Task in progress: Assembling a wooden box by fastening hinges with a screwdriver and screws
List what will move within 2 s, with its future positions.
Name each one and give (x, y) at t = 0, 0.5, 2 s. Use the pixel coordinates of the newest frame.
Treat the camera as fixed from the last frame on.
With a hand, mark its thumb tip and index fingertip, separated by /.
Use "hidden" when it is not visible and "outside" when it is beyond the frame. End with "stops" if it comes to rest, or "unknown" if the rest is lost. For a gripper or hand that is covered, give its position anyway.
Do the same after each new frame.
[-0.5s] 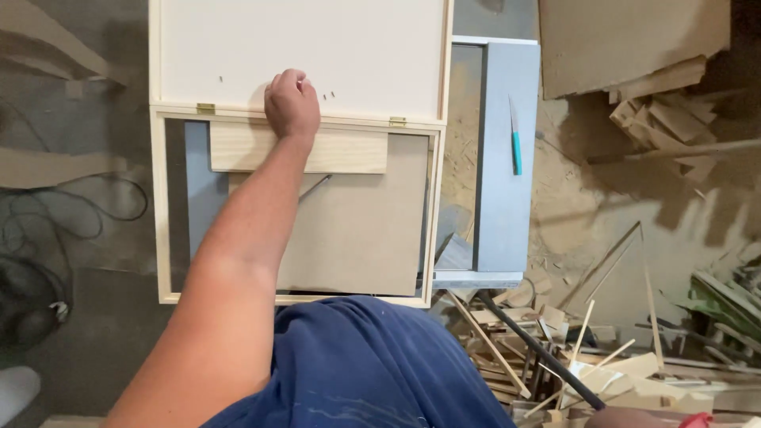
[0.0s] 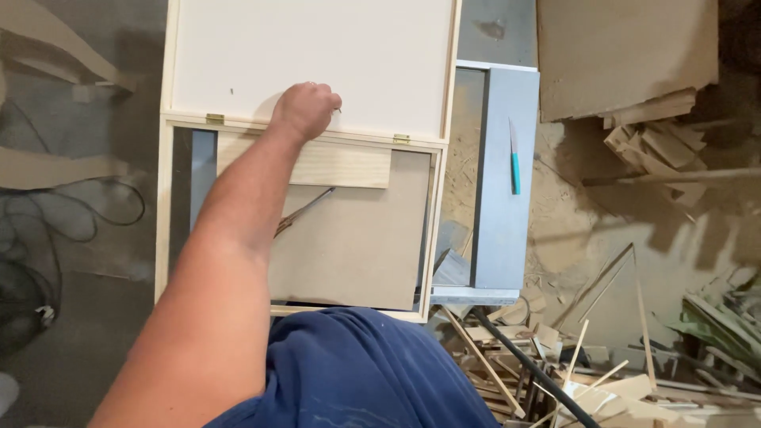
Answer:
left hand: (325, 108)/(333, 109) (320, 105)/(326, 106) (332, 205)/(336, 201)
right hand: (719, 269)/(730, 272) (596, 401)/(616, 398) (414, 272)/(411, 262)

